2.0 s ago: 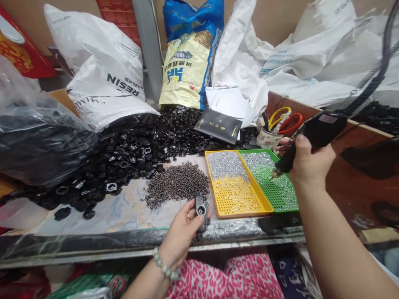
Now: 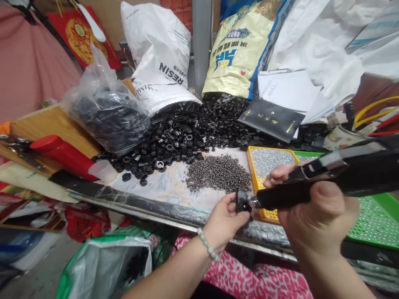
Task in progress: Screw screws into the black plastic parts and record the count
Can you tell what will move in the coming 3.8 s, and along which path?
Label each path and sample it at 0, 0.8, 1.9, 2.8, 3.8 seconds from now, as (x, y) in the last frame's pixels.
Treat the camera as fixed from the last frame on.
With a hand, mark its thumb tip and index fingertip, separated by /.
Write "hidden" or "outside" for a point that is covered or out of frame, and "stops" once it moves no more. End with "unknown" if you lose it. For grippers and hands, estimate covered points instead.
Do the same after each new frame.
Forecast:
black electric screwdriver: (342, 174) (332, 176) (321, 167) (322, 168) (325, 185)
left hand: (258, 214)/(245, 194) (261, 214)/(250, 196) (258, 215)/(250, 198) (256, 215)/(249, 197) (258, 217)/(252, 200)
right hand: (316, 180)/(295, 175) (291, 187)/(280, 183) (352, 167)/(297, 151) (349, 166)/(295, 153) (315, 192)/(279, 164)

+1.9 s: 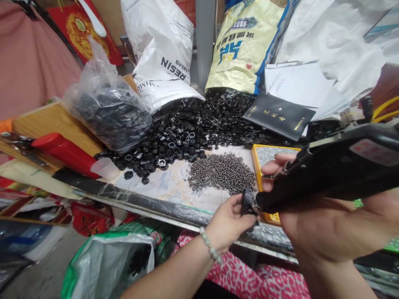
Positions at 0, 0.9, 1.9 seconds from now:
black electric screwdriver: (340, 169) (340, 170) (344, 190)
right hand: (380, 170)/(313, 151) (380, 170)/(311, 153) (336, 200)/(289, 165)

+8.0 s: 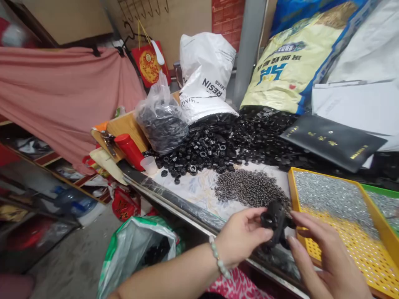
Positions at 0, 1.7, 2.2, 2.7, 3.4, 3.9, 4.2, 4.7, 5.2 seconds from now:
black plastic bracket with arms: hidden hidden hidden (252, 152) (253, 168) (246, 199) (261, 207) (265, 240) (231, 198)
left hand: (287, 237)/(277, 213) (187, 218)/(191, 216) (233, 131)/(234, 131) (244, 136)/(242, 139) (236, 158)/(238, 161) (238, 180)/(234, 185) (246, 186)/(244, 191) (262, 254)/(269, 226) (229, 208)/(229, 211)

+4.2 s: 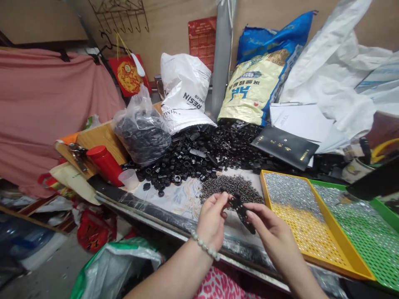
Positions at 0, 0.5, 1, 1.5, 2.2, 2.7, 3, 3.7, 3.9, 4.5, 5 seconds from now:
black plastic bracket with arms: (241, 210) (247, 241) (215, 206) (198, 205) (216, 217) (230, 217) (232, 218) (233, 218) (241, 218) (218, 212) (211, 212)
left hand: (226, 192)/(225, 197) (245, 256)/(249, 227) (214, 215)/(214, 219) (195, 201)/(202, 199) (220, 212)/(220, 210) (236, 220)/(235, 211) (239, 220)/(238, 216) (237, 213)/(235, 212) (243, 216)/(239, 211) (219, 206)/(217, 205) (212, 206)/(210, 204)
right hand: (249, 214)/(244, 207) (251, 239)/(249, 238) (248, 207)/(245, 206) (228, 211)/(229, 215) (233, 213)/(234, 215) (239, 215)/(238, 216) (241, 215)/(239, 217) (296, 216)/(293, 217) (295, 215)/(293, 218) (246, 217)/(246, 219) (237, 216)/(239, 218)

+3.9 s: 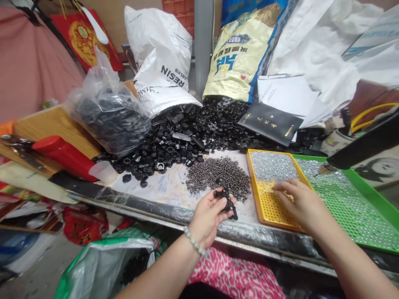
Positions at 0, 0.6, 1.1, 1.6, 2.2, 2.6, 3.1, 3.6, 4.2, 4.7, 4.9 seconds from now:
black plastic bracket with arms: (226, 199) (202, 197) (195, 198) (200, 196) (209, 195) (210, 193) (220, 201) (241, 195) (311, 185) (307, 183) (314, 187)
left hand: (228, 197)/(224, 192) (202, 191)/(202, 189) (195, 192)/(194, 190) (200, 190)/(200, 189) (211, 191)/(207, 187) (214, 193)/(210, 189) (217, 195)/(221, 188) (203, 167)/(202, 160) (180, 138)/(179, 131) (230, 133)/(228, 132) (229, 128)/(227, 130)
right hand: (276, 190)/(274, 192) (232, 196)/(231, 198) (223, 197)/(224, 198) (221, 196)/(221, 199) (223, 200)/(220, 202) (223, 206)/(219, 205) (223, 201)/(221, 202) (236, 193)/(232, 191) (311, 183)/(302, 179) (306, 186)/(295, 181) (316, 185)/(301, 184)

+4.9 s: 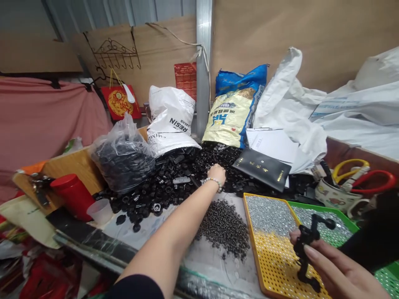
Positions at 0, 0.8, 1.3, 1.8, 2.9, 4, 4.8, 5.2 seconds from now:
black plastic bracket with arms: (306, 245) (307, 240) (276, 240) (273, 249) (254, 268) (244, 262) (241, 265) (240, 262)
black plastic cap piece: hidden hidden hidden hidden (228, 252) (234, 274) (231, 261) (228, 257)
left hand: (226, 170)/(224, 172) (221, 163)/(222, 165) (208, 210)/(213, 209) (188, 181)/(189, 177) (236, 265)/(228, 240) (241, 294)/(235, 254) (236, 280)/(230, 240) (234, 271)/(236, 247)
right hand: (304, 243)/(297, 240) (304, 242)/(290, 234) (271, 245)/(261, 230) (267, 251)/(263, 246) (247, 274)/(242, 265) (238, 279)/(240, 277) (236, 275)/(241, 280) (232, 271)/(230, 256)

